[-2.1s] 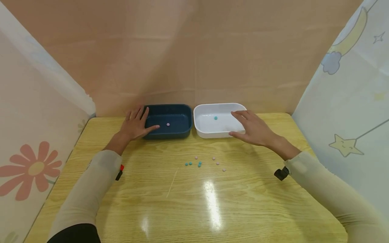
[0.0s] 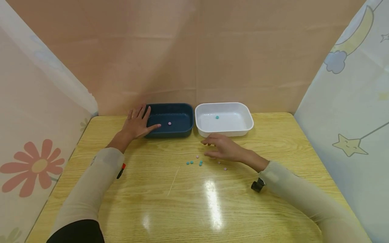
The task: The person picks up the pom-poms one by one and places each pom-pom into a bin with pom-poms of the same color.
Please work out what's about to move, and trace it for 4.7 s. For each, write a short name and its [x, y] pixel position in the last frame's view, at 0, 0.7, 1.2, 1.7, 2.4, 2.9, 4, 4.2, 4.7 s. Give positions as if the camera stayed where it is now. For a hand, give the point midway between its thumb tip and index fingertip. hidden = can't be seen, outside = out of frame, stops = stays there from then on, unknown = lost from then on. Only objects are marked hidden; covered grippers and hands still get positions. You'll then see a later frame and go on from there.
small pink pom-pom: [198, 157] [198, 157] [198, 157] [197, 157] [197, 156] [196, 154] [191, 137] [190, 132] [188, 123]
right hand: [206, 150] [201, 156] [199, 158] [199, 159] [199, 159] [197, 156] [193, 139] [192, 135] [190, 125]

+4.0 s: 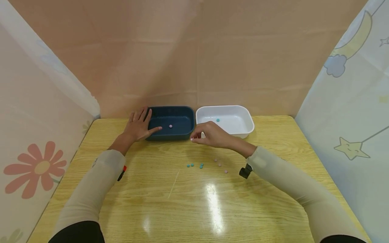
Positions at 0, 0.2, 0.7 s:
small pink pom-pom: [191, 140] [190, 135] [189, 126]
right hand: [193, 142] [193, 137] [191, 128]

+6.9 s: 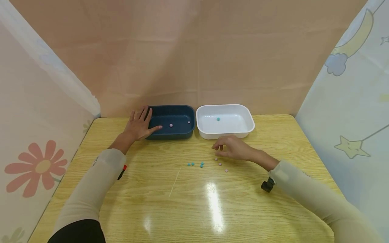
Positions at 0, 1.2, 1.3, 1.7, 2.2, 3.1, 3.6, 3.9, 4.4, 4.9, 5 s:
small pink pom-pom: [216, 159] [216, 159] [216, 159] [216, 157] [213, 151] [204, 138] [199, 130] [197, 127] [193, 122] [190, 119] [189, 118]
right hand: [217, 153] [218, 161] [218, 161] [218, 160] [216, 153] [208, 140] [202, 132] [199, 129] [195, 123] [191, 120] [191, 119]

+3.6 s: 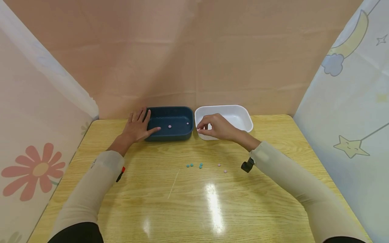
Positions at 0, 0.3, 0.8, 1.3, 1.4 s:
small pink pom-pom: [198, 130] [196, 127] [192, 123] [188, 120] [188, 119]
right hand: [201, 132] [198, 129] [193, 123] [190, 120] [190, 119]

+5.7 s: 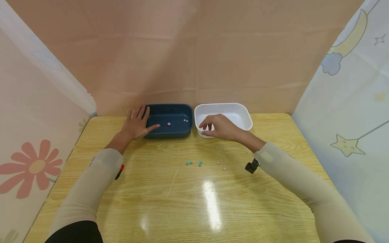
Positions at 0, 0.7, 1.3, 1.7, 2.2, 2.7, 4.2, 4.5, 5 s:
small pink pom-pom: [218, 163] [218, 163] [218, 163] [218, 163] [218, 163] [218, 162] [216, 154] [214, 150] [208, 142]
right hand: [204, 132] [214, 143] [221, 152] [222, 158] [221, 163] [221, 165] [219, 157] [217, 152] [211, 146]

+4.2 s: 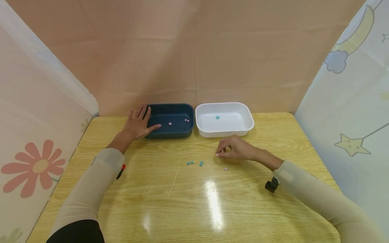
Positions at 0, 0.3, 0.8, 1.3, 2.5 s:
small pink pom-pom: [217, 155] [215, 151] [209, 143] [202, 135] [190, 117]
right hand: [220, 157] [218, 153] [212, 146] [204, 138] [192, 118]

